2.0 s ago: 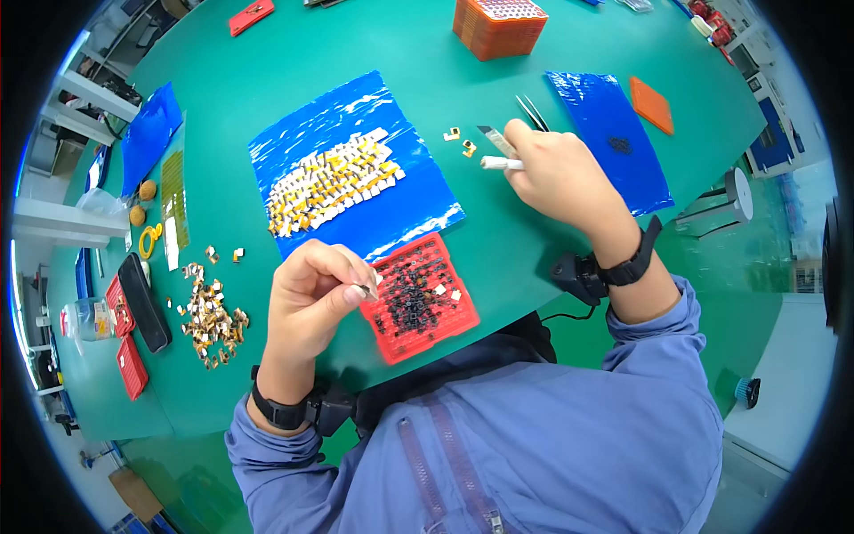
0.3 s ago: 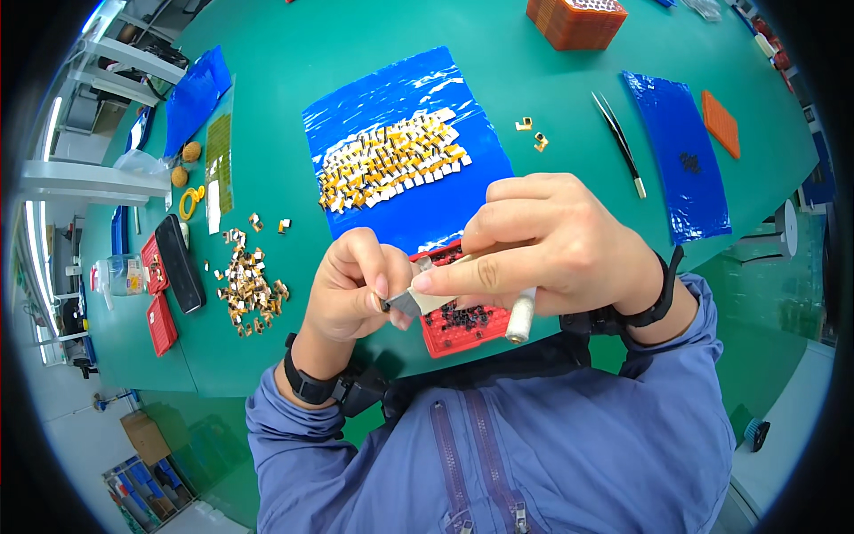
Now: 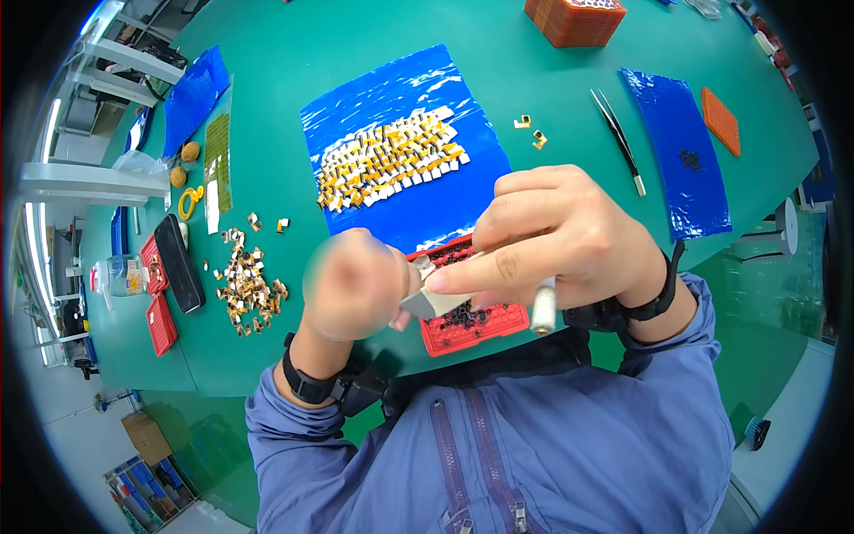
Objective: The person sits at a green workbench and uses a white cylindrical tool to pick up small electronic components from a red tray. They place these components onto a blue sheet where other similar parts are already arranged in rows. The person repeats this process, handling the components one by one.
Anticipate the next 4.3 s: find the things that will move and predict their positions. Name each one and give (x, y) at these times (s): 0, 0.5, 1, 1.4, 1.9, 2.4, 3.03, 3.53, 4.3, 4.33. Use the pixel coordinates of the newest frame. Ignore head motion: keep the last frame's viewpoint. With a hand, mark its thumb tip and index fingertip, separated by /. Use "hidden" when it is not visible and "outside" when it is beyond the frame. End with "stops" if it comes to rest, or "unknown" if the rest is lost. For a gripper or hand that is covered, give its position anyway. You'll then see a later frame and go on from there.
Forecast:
white cylindrical pen tool: (546, 296) (518, 285) (517, 277) (516, 242) (569, 114) (548, 120) (495, 156) (509, 149) hidden hidden
flat white craft knife: (444, 295) (479, 296) (481, 288) (482, 259) (531, 103) (554, 105) (578, 110) stops
small white and gold component: (363, 250) (346, 202) (370, 202) hidden hidden hidden hidden hidden hidden hidden
small white and gold component: hidden hidden hidden hidden hidden hidden (259, 216) (260, 207) (238, 237) (240, 235)
left hand: (364, 301)/(363, 288) (337, 206)/(331, 201) (359, 204)/(352, 195) (424, 272)/(415, 247) (456, 300)/(473, 287) (444, 278)/(453, 253) (262, 227)/(255, 223) (265, 221)/(258, 217) (227, 235)/(229, 234) (228, 235)/(231, 234)
right hand: (486, 294)/(448, 289) (519, 297)/(484, 298) (520, 287)/(475, 289) (512, 266)/(473, 260) (542, 122)/(533, 109) (515, 126)/(506, 100) (487, 169)/(478, 157) (492, 234)/(463, 127) (472, 512)/(381, 438) (471, 510)/(380, 441)

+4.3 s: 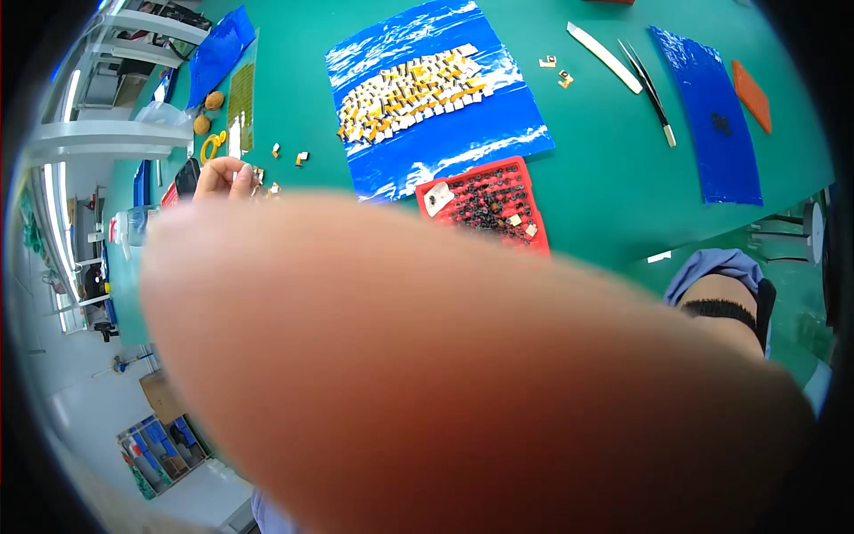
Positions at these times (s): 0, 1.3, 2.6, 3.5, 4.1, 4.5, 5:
white cylindrical pen tool: hidden (435, 305) (756, 474) (471, 141) (491, 150) (480, 170) (496, 181)
small white and gold component: (256, 171) (272, 180) (311, 196) (399, 152) (420, 169) (422, 180) (434, 193)
left hand: (244, 170)/(247, 170) (264, 188)/(262, 173) (311, 204)/(304, 198) (381, 145)/(384, 147) (407, 162)/(404, 165) (410, 174)/(409, 175) (419, 187)/(416, 186)
right hand: (468, 463)/(341, 310) (483, 352)/(412, 311) (604, 460)/(576, 502) (481, 138)/(480, 147) (484, 153)/(483, 159) (486, 172)/(485, 174) (496, 181)/(496, 186)

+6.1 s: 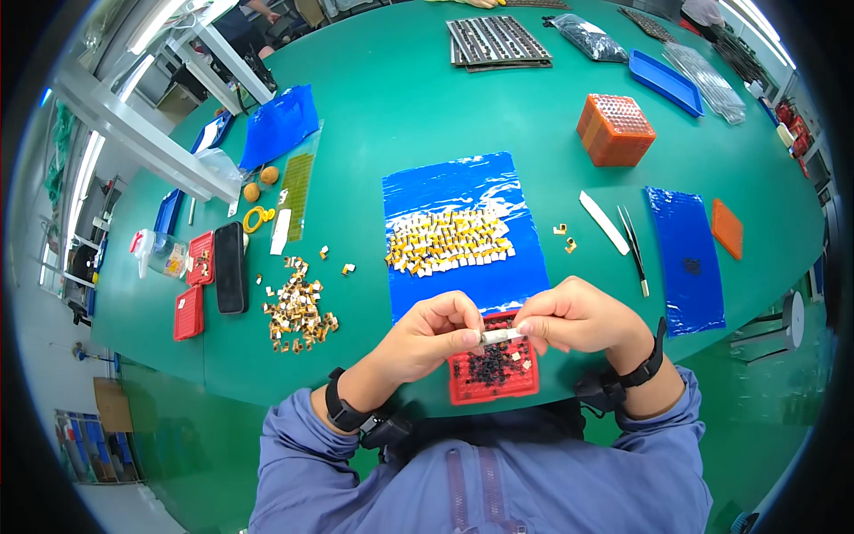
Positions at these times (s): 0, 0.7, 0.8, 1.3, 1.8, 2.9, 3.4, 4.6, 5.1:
white cylindrical pen tool: (514, 334) (531, 243) (526, 234) (530, 243) (523, 249) (524, 251) (526, 252) (520, 267) (514, 277)
small white and gold component: (480, 339) (471, 320) (463, 317) (454, 313) (457, 323) (417, 273) hidden hidden hidden
left hand: (474, 334)/(472, 332) (464, 320)/(461, 317) (456, 316)/(450, 308) (443, 321)/(446, 317) (443, 341)/(451, 329) (409, 273)/(404, 270) (377, 256)/(370, 247) (322, 285)/(313, 284) (328, 274)/(325, 269)
right hand: (519, 337)/(521, 335) (520, 257)/(521, 251) (518, 245)/(518, 244) (523, 252)/(524, 244) (519, 259)/(520, 248) (520, 262)/(523, 249) (521, 265)/(526, 251) (518, 280)/(521, 265) (517, 290)/(515, 271)

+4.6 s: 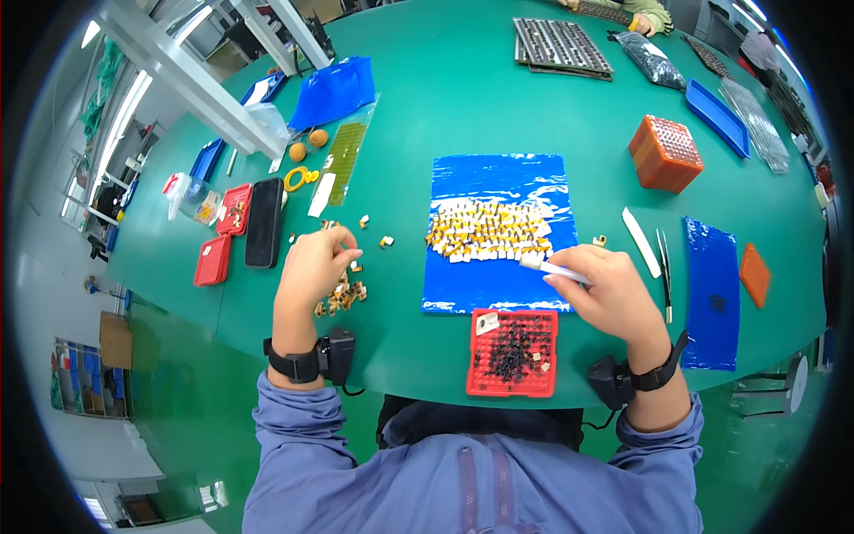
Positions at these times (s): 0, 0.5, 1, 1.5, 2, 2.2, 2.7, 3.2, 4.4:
white cylindrical pen tool: (556, 270) (549, 279) (534, 286) (528, 301) (531, 305) (533, 308) (533, 317) (536, 319) (548, 287)
small white and gold component: hidden (370, 236) (489, 281) (493, 297) (496, 305) (496, 309) (500, 319) (502, 324) (458, 276)
left hand: (355, 254)/(346, 252) (366, 243)/(364, 238) (478, 275)/(478, 271) (486, 289)/(482, 289) (485, 298)/(483, 294) (486, 303)/(484, 298) (494, 318)/(488, 310) (495, 324)/(490, 315) (450, 266)/(448, 264)
right hand: (552, 282)/(557, 268) (549, 291)/(550, 273) (542, 282)/(540, 294) (540, 298)/(536, 304) (541, 300)/(540, 306) (545, 303)/(542, 311) (544, 317)/(545, 318) (546, 312)/(550, 322) (552, 296)/(556, 291)

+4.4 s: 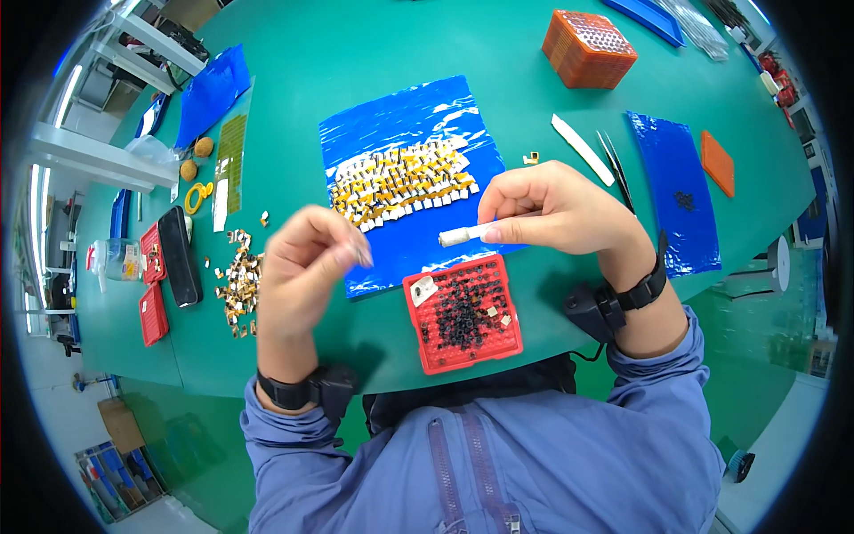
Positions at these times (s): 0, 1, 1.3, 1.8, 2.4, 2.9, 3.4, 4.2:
white cylindrical pen tool: (480, 231) (480, 235) (483, 234) (481, 237) (479, 245) (456, 272) (445, 269) (464, 273)
small white and gold component: (363, 255) (364, 227) hidden hidden hidden hidden hidden hidden
small white and gold component: hidden hidden hidden hidden (268, 228) (405, 282) (399, 279) (405, 292)
left hand: (349, 248)/(348, 244) (351, 225)/(343, 218) (261, 223)/(252, 218) (261, 259)/(250, 259) (263, 223)/(264, 225) (386, 282)/(392, 278) (383, 270)/(392, 265) (395, 288)/(389, 282)
right hand: (489, 241)/(492, 233) (486, 239)/(492, 232) (489, 241)/(492, 234) (489, 241)/(493, 236) (484, 253)/(488, 242) (473, 275)/(467, 270) (460, 264)/(454, 271) (464, 285)/(467, 274)

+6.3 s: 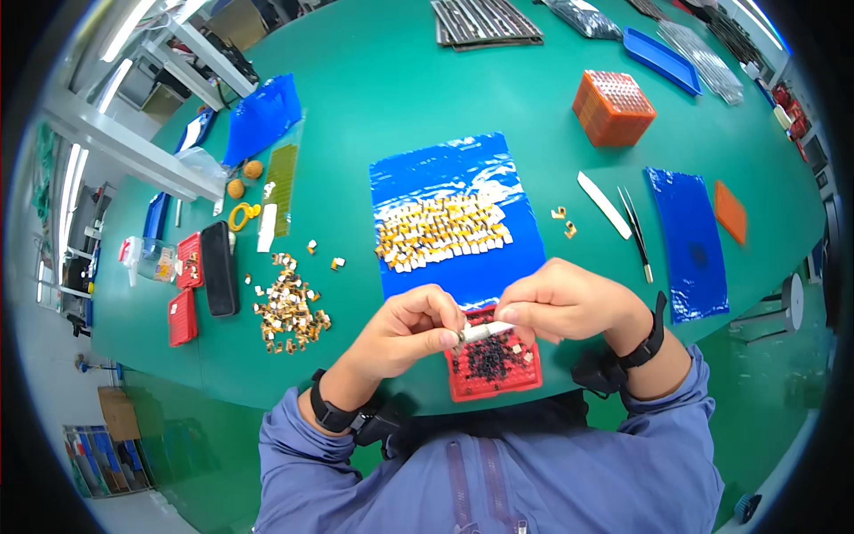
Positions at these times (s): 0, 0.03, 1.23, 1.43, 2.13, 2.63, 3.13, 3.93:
white cylindrical pen tool: (496, 327) (494, 328) (507, 269) stops
small white and gold component: (460, 336) (460, 338) (459, 339) (457, 340) (455, 342) (449, 340) (386, 265) hidden
left hand: (454, 340)/(450, 334) (455, 340)/(451, 335) (445, 351)/(448, 344) (444, 353)/(447, 344) (440, 360)/(444, 346) (434, 348)/(438, 341) (378, 266)/(375, 266) (334, 246)/(327, 236)
right hand: (506, 335)/(509, 331) (506, 335)/(508, 328) (505, 278)/(519, 275) (507, 281)/(517, 274) (506, 281)/(518, 274) (508, 283)/(515, 275) (509, 277)/(521, 273) (512, 276)/(522, 274)

